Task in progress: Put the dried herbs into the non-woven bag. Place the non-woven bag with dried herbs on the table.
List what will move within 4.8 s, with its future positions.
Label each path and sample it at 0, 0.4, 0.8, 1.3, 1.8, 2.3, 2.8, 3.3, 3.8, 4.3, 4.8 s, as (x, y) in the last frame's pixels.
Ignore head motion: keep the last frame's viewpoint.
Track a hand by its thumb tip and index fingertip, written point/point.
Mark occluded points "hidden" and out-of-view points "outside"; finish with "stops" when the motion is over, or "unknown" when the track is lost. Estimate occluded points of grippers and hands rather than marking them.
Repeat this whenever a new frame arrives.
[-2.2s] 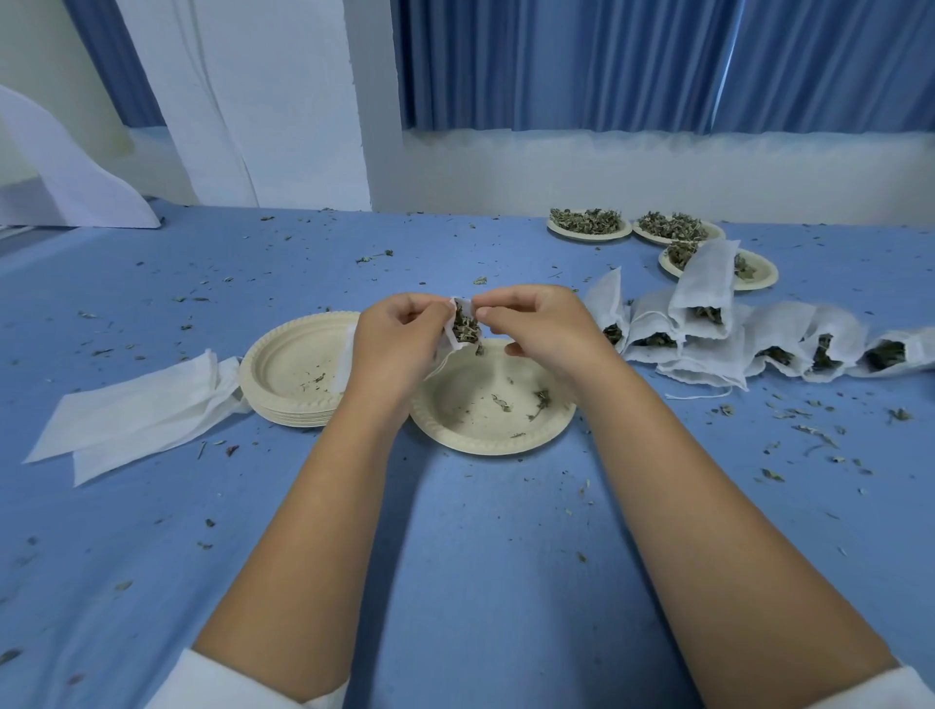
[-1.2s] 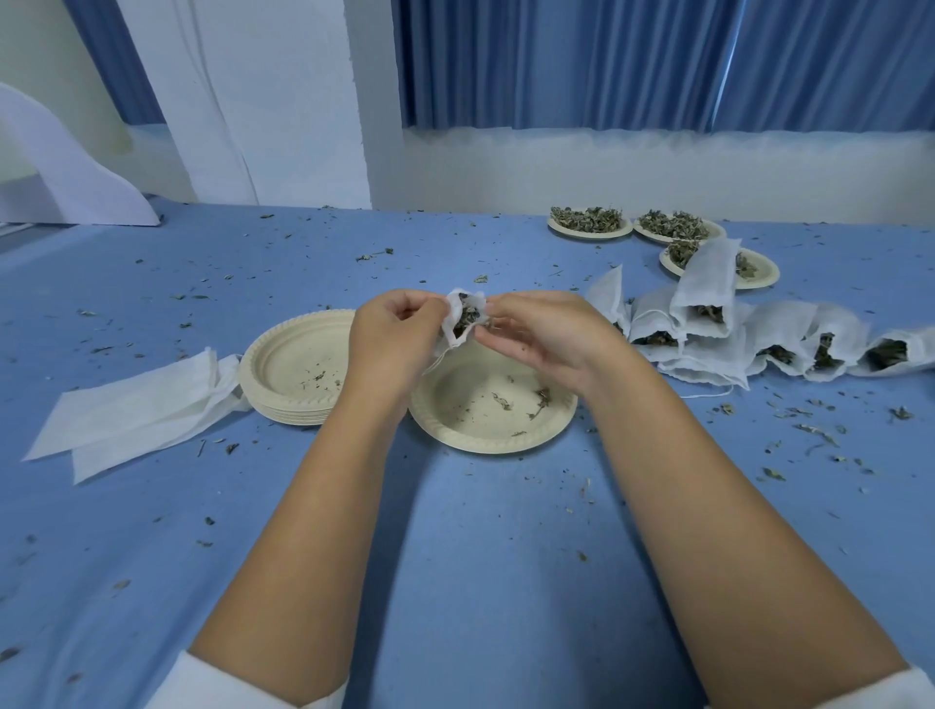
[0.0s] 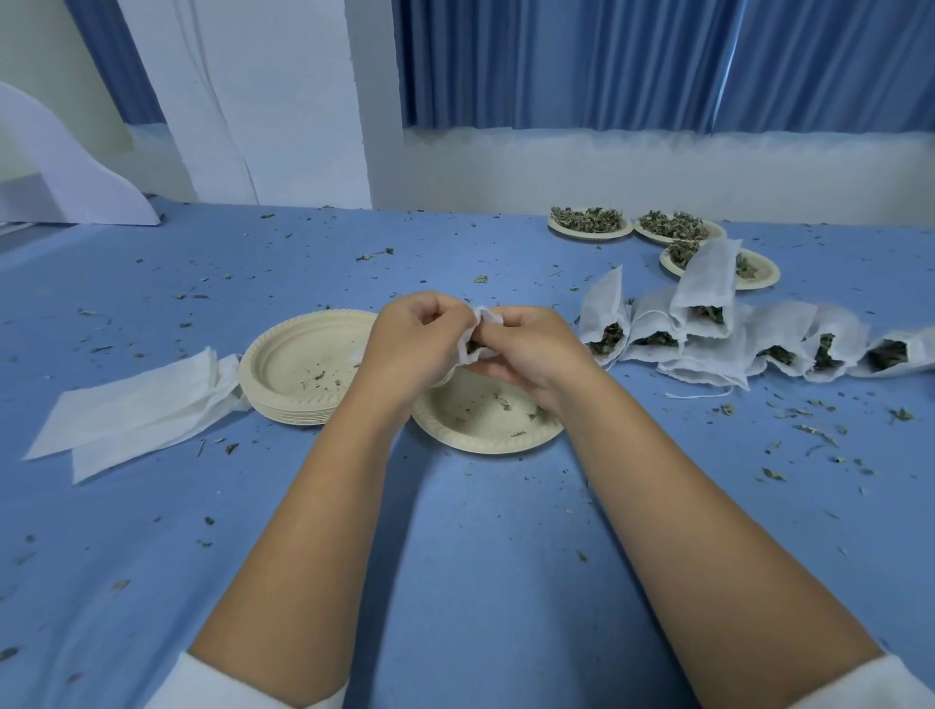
white non-woven bag: (470, 335) (473, 335) (472, 339) (471, 342) (459, 336) (437, 324) (443, 329) stops
nearly empty paper plate: (489, 398) (489, 398) (489, 398) (489, 398) (489, 398) (490, 397) (513, 435) (499, 397) stops
left hand: (467, 313)/(476, 326) (468, 309)/(471, 326) (474, 312)/(479, 330) (462, 321)/(471, 331) (434, 325)/(444, 331) (407, 306)/(411, 314) (416, 310)/(429, 319) (417, 310)/(429, 318) (419, 311)/(431, 316) (425, 315)/(438, 319) (443, 304)/(454, 312)
right hand: (467, 328)/(458, 335) (467, 314)/(457, 321) (469, 325)/(466, 326) (464, 337)/(468, 336) (516, 380)/(499, 395) (523, 361)/(488, 351) (511, 380)/(473, 393) (513, 372)/(460, 384) (485, 430)/(483, 405) (500, 327)/(489, 321) (466, 335)/(459, 329)

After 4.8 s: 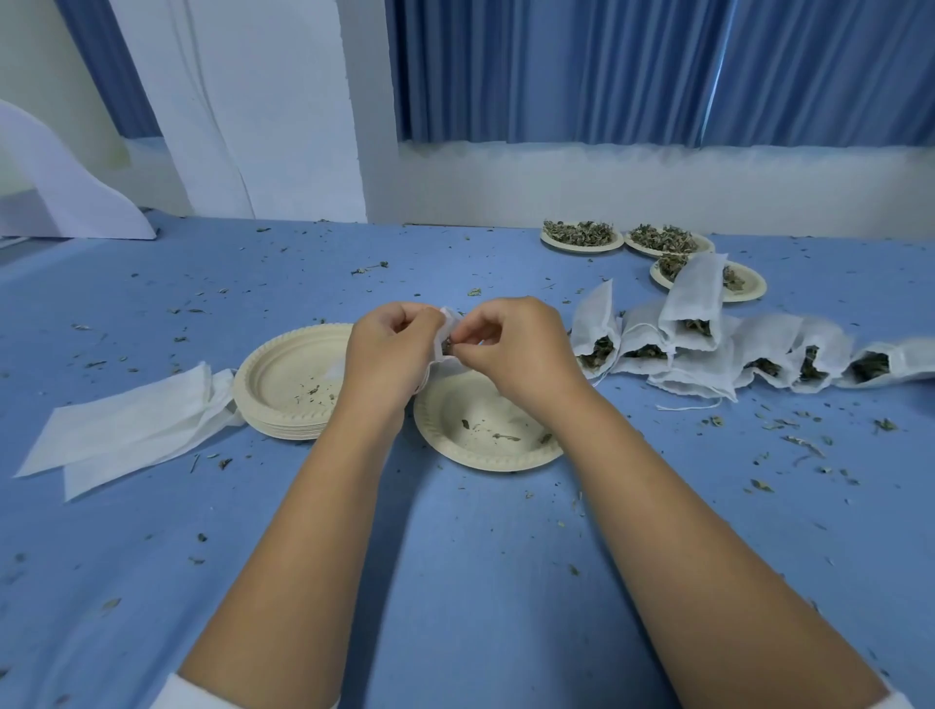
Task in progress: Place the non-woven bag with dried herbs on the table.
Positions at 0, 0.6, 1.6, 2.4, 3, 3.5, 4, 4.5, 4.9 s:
white non-woven bag: (441, 339) (469, 305) (546, 330) (550, 319) stops
nearly empty paper plate: (494, 414) (494, 414) (361, 350) (332, 359) stops
paper plate of dried herbs: (713, 279) (713, 279) (713, 279) (713, 279) (709, 272) (703, 274) (665, 242) (525, 273) (500, 407)
clump of dried herbs: (681, 268) (681, 268) (681, 268) (681, 268) (703, 258) (697, 261) (644, 234) (519, 266) (487, 408)
left hand: (436, 319)/(447, 327) (473, 324)/(488, 317) (276, 364)/(292, 358) (503, 304)/(507, 286) (523, 303)/(526, 292) (518, 302)/(519, 294) (519, 303)/(521, 293) (442, 303)/(447, 297) (329, 366)/(339, 353)
right hand: (458, 349)/(452, 344) (500, 315)/(486, 324) (518, 288)/(535, 287) (632, 255)/(624, 264) (687, 294)/(680, 294) (684, 297)/(677, 299) (667, 269)/(661, 271) (566, 306)/(584, 315) (536, 453)/(551, 444)

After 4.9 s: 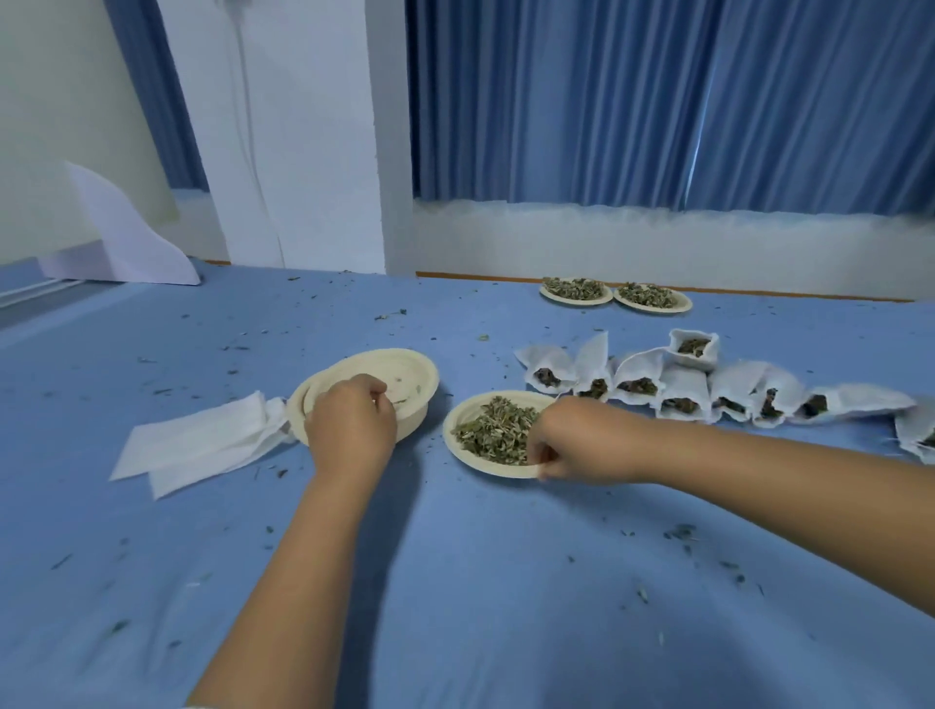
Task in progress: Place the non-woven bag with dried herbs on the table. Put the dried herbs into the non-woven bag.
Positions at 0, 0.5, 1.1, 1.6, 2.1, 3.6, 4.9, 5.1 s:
white non-woven bag: (193, 434) (193, 434) (195, 436) (301, 325) (438, 354) (418, 359) (430, 358) (445, 353)
clump of dried herbs: (500, 431) (493, 452) (497, 444) (500, 447) (498, 449) (497, 446) (491, 422) (488, 422)
left hand: (372, 395)/(378, 385) (260, 409)/(266, 397) (238, 434)/(237, 434) (294, 339)/(302, 328) (424, 348)/(433, 347) (462, 373)/(471, 379) (484, 370)/(491, 376) (488, 368)/(493, 372)
right hand: (539, 469)/(551, 462) (485, 431)/(515, 431) (477, 401)/(505, 394) (489, 422)/(493, 418) (477, 404)/(488, 405) (498, 431)/(498, 413) (496, 384)/(490, 386) (493, 381)/(492, 379)

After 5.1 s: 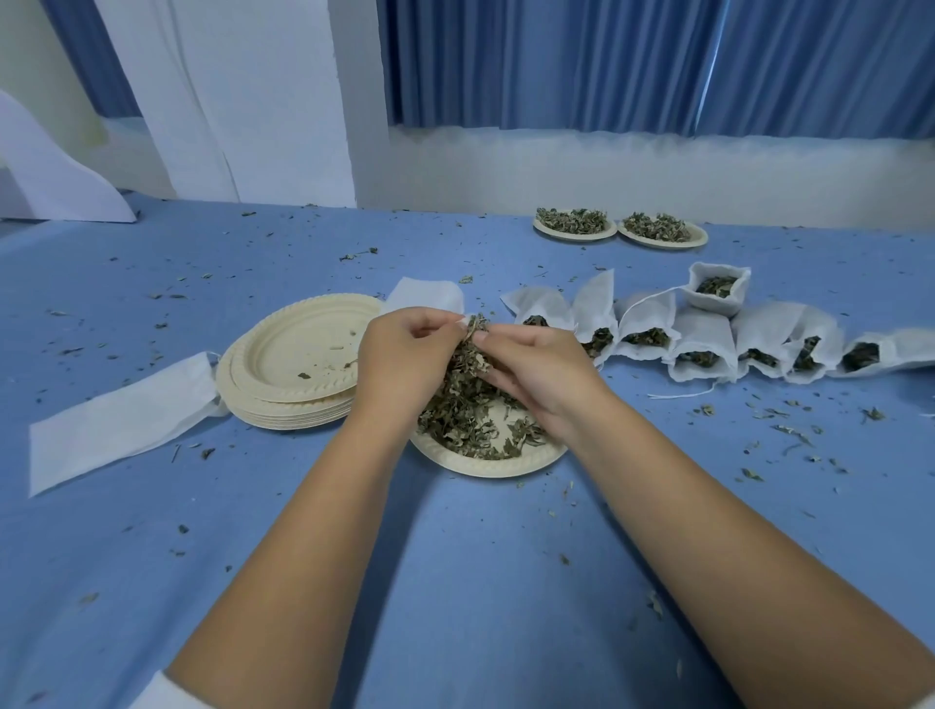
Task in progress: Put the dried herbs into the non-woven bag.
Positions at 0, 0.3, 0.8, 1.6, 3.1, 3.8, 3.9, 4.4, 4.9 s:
white non-woven bag: (419, 298) (403, 296) (395, 314) (392, 313) (434, 321) (442, 326) (445, 325) (403, 325) (362, 341)
clump of dried herbs: (465, 383) (464, 381) (483, 403) (469, 401) (467, 410) (480, 377) (482, 374) (493, 342) (480, 355)
left hand: (463, 316)/(470, 320) (458, 322)/(461, 320) (486, 347)/(498, 347) (465, 325)/(478, 328) (419, 306)/(422, 314) (423, 315)/(425, 322) (423, 315)/(425, 320) (449, 325)/(464, 327) (442, 331)/(461, 330)
right hand: (471, 332)/(470, 329) (469, 332)/(460, 326) (479, 355)/(482, 351) (475, 351)/(469, 339) (460, 368)/(468, 345) (477, 390)/(480, 369) (485, 384)/(490, 358) (480, 346)/(486, 333) (475, 328)/(466, 345)

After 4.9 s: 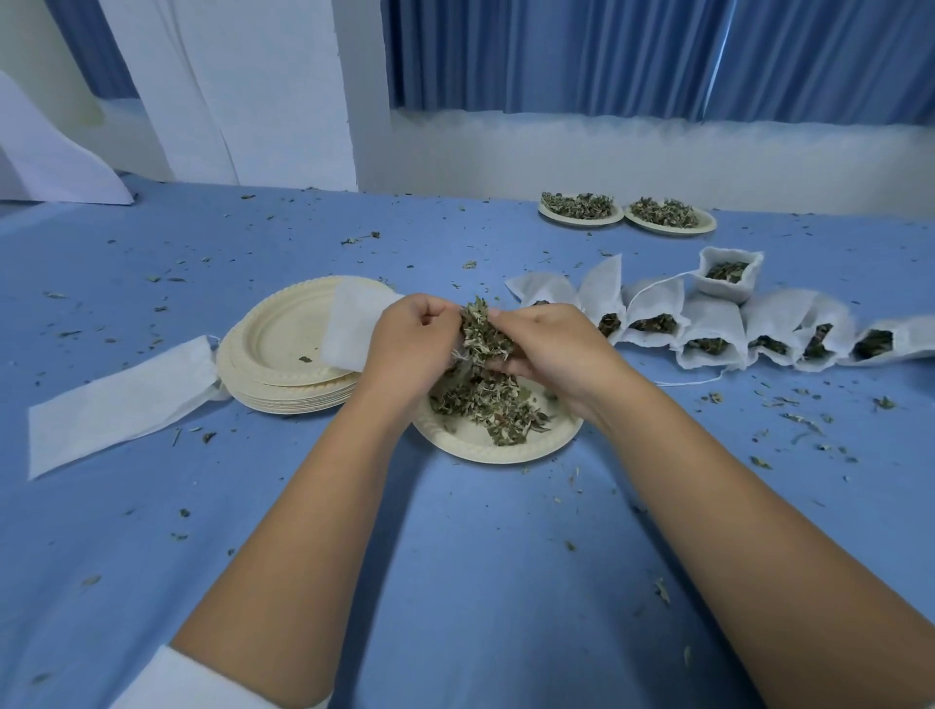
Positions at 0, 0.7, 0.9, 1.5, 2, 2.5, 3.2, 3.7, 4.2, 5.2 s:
white non-woven bag: (365, 325) (384, 303) (396, 299) (463, 321) (480, 346) (460, 337) (469, 353) (467, 350) (385, 329) (386, 329)
clump of dried herbs: (485, 339) (490, 344) (493, 353) (476, 335) (486, 356) (483, 401) (483, 401) (483, 401) (483, 401) (480, 409)
left hand: (446, 315)/(466, 315) (452, 306)/(462, 313) (460, 310)/(464, 317) (444, 301)/(452, 308) (471, 311)/(476, 320) (446, 311)/(459, 318) (460, 312)/(467, 319) (451, 307)/(463, 312) (435, 295)/(445, 300) (416, 289)/(424, 294)
right hand: (480, 312)/(471, 330) (480, 330)/(485, 328) (483, 338)/(494, 331) (493, 323)/(488, 321) (478, 351)/(474, 345) (455, 341)/(469, 321) (492, 318)/(499, 313) (474, 338)/(472, 327) (463, 323)/(457, 322) (469, 430)/(453, 404)

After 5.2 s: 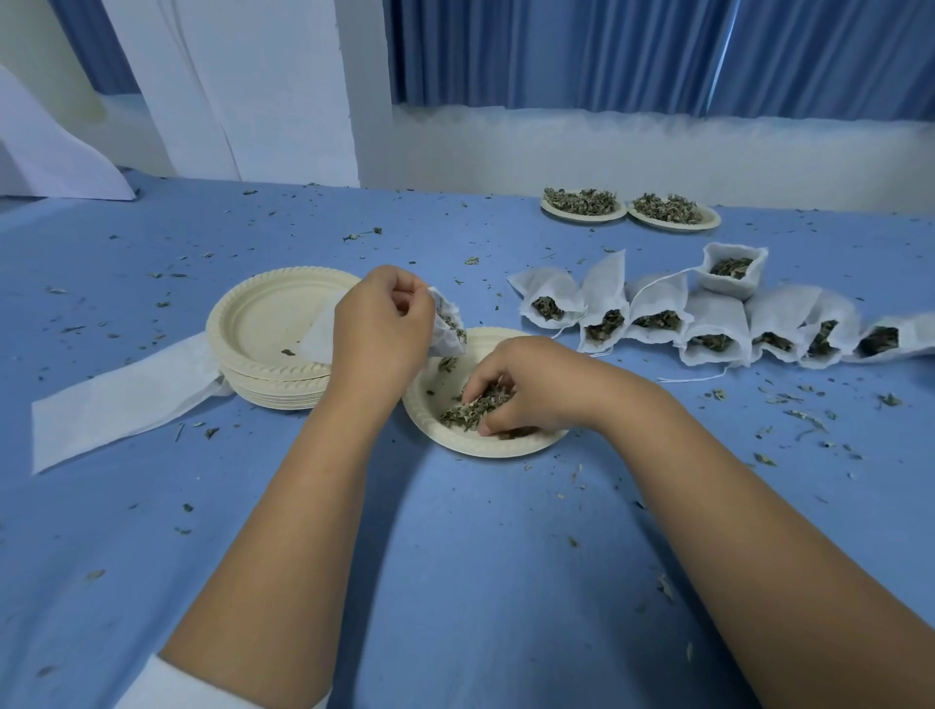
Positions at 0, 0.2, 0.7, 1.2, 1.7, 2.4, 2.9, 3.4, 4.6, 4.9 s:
white non-woven bag: (389, 325) (390, 325) (354, 344) (377, 329) (368, 340) (489, 341) (490, 338) (480, 328) (465, 307) (460, 308)
clump of dried herbs: (482, 405) (487, 397) (495, 340) (497, 341) (487, 321) hidden hidden hidden hidden hidden
left hand: (418, 284)/(426, 290) (421, 286)/(431, 294) (456, 298)/(468, 303) (478, 316)/(487, 324) (464, 302)/(476, 307) (482, 306)/(493, 316) (484, 302)/(492, 312) (459, 297)/(472, 302) (432, 267)/(443, 272) (425, 271)/(437, 274)
right hand: (472, 427)/(456, 400) (476, 403)/(462, 384) (470, 336)/(481, 324) (485, 348)/(492, 328) (475, 327)/(497, 308) (473, 340)/(476, 340) (476, 333)/(481, 340) (482, 312)/(497, 336) (515, 293)/(503, 301) (518, 373)/(488, 376)

